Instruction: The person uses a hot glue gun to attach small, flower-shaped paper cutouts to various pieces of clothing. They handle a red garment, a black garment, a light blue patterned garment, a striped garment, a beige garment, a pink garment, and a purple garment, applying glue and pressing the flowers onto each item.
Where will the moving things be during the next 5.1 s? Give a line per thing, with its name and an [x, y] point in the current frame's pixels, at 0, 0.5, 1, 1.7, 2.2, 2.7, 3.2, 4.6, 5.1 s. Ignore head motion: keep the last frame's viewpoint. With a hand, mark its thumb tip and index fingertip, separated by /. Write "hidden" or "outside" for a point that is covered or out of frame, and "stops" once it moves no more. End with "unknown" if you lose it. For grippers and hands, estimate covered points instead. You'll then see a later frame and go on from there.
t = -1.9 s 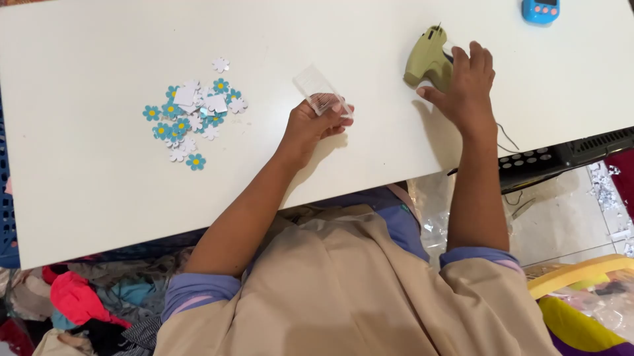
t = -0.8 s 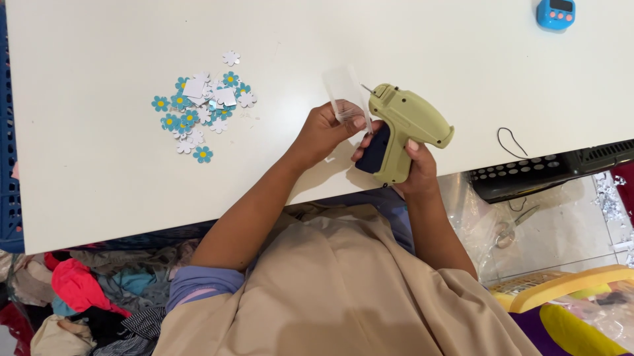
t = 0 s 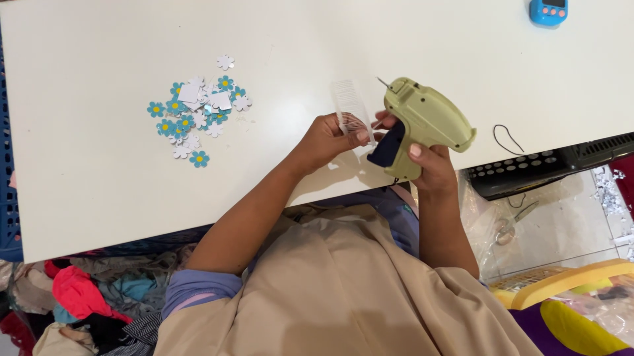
olive green tagging gun: [420, 123] [572, 147] [380, 137] [368, 146] [369, 147] [370, 146] [371, 146] [373, 141] [364, 144]
clear plastic fastener strip: [352, 111] [316, 82] [308, 82] [315, 98] [320, 96] [319, 87] [304, 94] [327, 87] [310, 99]
left hand: [368, 134]/[368, 133] [340, 99]/[347, 99] [338, 99]/[338, 99] [344, 109]/[344, 104] [346, 107]/[345, 107] [344, 108]/[343, 104] [335, 99]/[334, 102] [338, 115]/[324, 81] [343, 104]/[336, 99]
right hand: [409, 146]/[397, 111] [538, 154]/[582, 146] [365, 146]/[384, 119] [353, 153]/[370, 127] [356, 157]/[369, 129] [357, 159]/[367, 130] [356, 168]/[360, 141] [350, 170]/[351, 140] [349, 163]/[359, 132]

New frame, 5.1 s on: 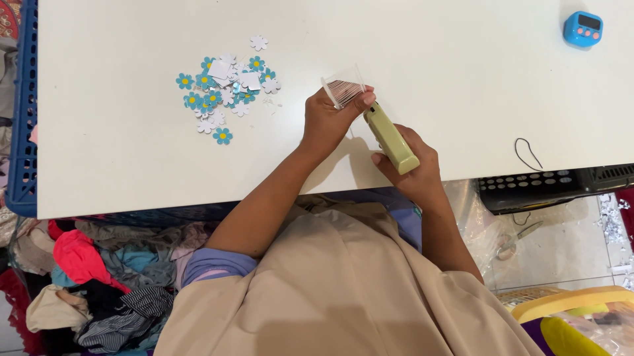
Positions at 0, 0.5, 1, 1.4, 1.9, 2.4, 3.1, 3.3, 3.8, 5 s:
olive green tagging gun: [391, 138] [399, 138] [395, 135] [400, 135] [395, 138] [408, 93] [383, 90] [382, 92] [374, 96] [362, 86]
clear plastic fastener strip: [344, 87] [351, 88] [345, 84] [363, 75] [345, 84] hidden hidden hidden hidden hidden
bright red underwear: [80, 259] [80, 259] [80, 259] [80, 259] [80, 259] [80, 259] [80, 259] [80, 259] [80, 259] [35, 245]
left hand: [377, 95]/[369, 90] [378, 100]/[365, 67] [373, 91]/[364, 93] [373, 99]/[369, 87] [368, 97]/[361, 101] [373, 104]/[363, 84] [224, 103]/[215, 104] [221, 105]/[217, 97] [38, 217]/[22, 210] outside
right hand: [373, 156]/[387, 126] [379, 154]/[385, 129] [369, 160]/[380, 135] [371, 155]/[377, 130] [364, 163]/[373, 136] [413, 105]/[385, 86] [382, 96]/[364, 91] [383, 96]/[362, 92] [375, 110]/[358, 88] [351, 101]/[358, 86]

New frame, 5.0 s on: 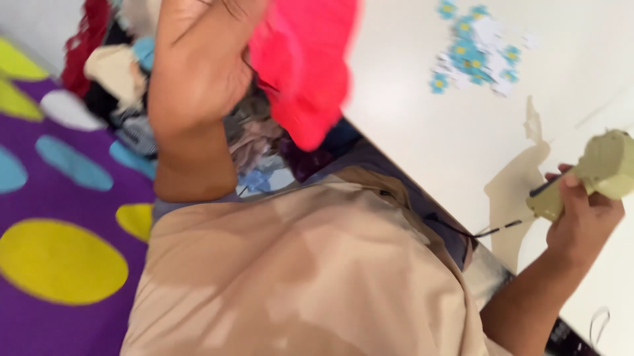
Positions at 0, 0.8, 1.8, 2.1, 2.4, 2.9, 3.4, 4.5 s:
olive green tagging gun: [589, 173] outside outside outside outside [622, 250] outside [625, 283]
bright red underwear: [305, 64] [558, 189] [601, 172] [595, 180] [593, 177] [582, 173] [591, 185] [582, 183]
left hand: [243, 16]/outside [567, 134]/[575, 116] [583, 199]/[557, 196] [524, 154]/[556, 155] [555, 157]/[551, 154] [559, 142]/[542, 153] [538, 160]/[546, 161] [544, 148]/[538, 153]
right hand: [568, 175]/[578, 166] outside outside/[623, 210] outside outside outside/[632, 216] outside [627, 312]/[602, 248]

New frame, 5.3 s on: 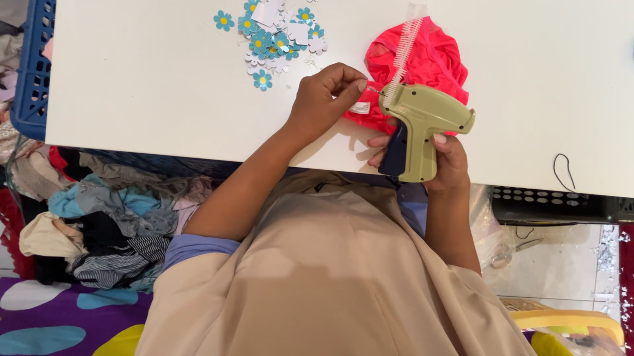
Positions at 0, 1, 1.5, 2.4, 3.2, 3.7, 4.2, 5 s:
olive green tagging gun: [420, 124] [411, 123] [408, 123] [423, 107] [423, 110] stops
clear plastic fastener strip: [404, 54] [409, 51] [417, 52] [435, 58] [441, 46] [436, 52] [429, 54] [437, 43]
paper flower cutout: hidden hidden hidden hidden hidden [319, 42] [336, 44] [316, 24]
left hand: [363, 85]/[365, 86] [357, 79]/[359, 75] [370, 89]/[371, 81] [327, 57]/[326, 37] [317, 42]/[312, 33] [316, 42]/[320, 44] [334, 38]/[331, 39] [321, 42]/[312, 41]
right hand: [434, 138]/[392, 123] [417, 143]/[379, 120] [412, 146]/[372, 111] [409, 129]/[413, 88] [413, 131]/[402, 91] [413, 137]/[399, 96] [413, 139]/[397, 101] [418, 136]/[399, 101]

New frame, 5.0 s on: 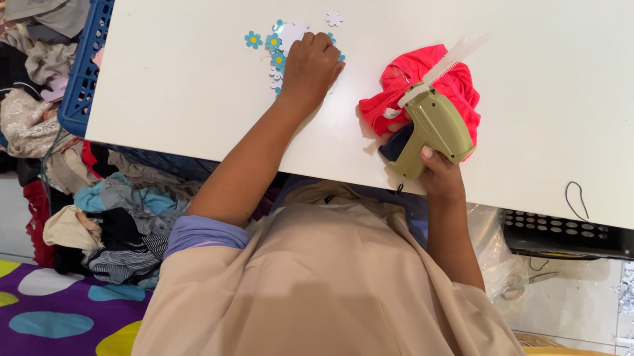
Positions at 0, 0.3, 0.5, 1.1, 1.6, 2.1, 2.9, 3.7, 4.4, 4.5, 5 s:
olive green tagging gun: [431, 129] [430, 129] [430, 128] [435, 130] [432, 129] [429, 129] [417, 126] [439, 151] [547, 113] [542, 120] [542, 120]
clear plastic fastener strip: [444, 66] [442, 66] [442, 66] [453, 65] [443, 62] [438, 62] [423, 53] [415, 83] [547, 73] [544, 66] [544, 66]
bright red underwear: [421, 84] [421, 84] [421, 84] [421, 84] [421, 84] [421, 84] [442, 89] [428, 91] [423, 102] [422, 99] [401, 161]
paper flower cutout: [334, 46] [328, 40] [325, 36] [384, 56] [383, 76] [393, 89] hidden hidden hidden hidden hidden
left hand: [338, 62]/[330, 60] [326, 35]/[322, 51] [312, 29]/[317, 43] [382, 60]/[377, 57] [387, 80]/[382, 76] [394, 95]/[396, 85] [384, 93]/[393, 80] [367, 75]/[375, 63] [371, 81]/[378, 72] [382, 91]/[387, 80] [367, 94]/[383, 69]
right hand: [423, 150]/[407, 118] [422, 150]/[409, 117] [422, 149]/[406, 117] [438, 149]/[409, 118] [434, 144]/[406, 118] [427, 149]/[402, 117] [398, 139]/[387, 113] [403, 163]/[411, 137] [528, 140]/[579, 117] [506, 137]/[539, 100] [433, 139]/[422, 134]

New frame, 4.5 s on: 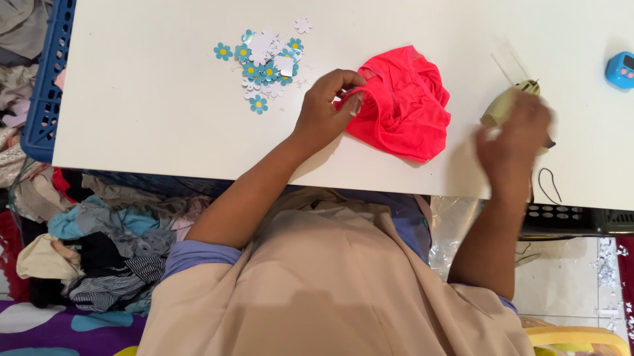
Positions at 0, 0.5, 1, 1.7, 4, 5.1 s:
bright red underwear: [398, 103] [378, 164] hidden hidden hidden hidden
bundle of assorted garments: [112, 247] [112, 247] [112, 247] [111, 254] [91, 110] [105, 108]
left hand: [359, 98]/[363, 87] [345, 102]/[358, 77] [355, 91]/[362, 81] unknown
right hand: [482, 133]/[508, 97] [412, 142]/[401, 137] unknown

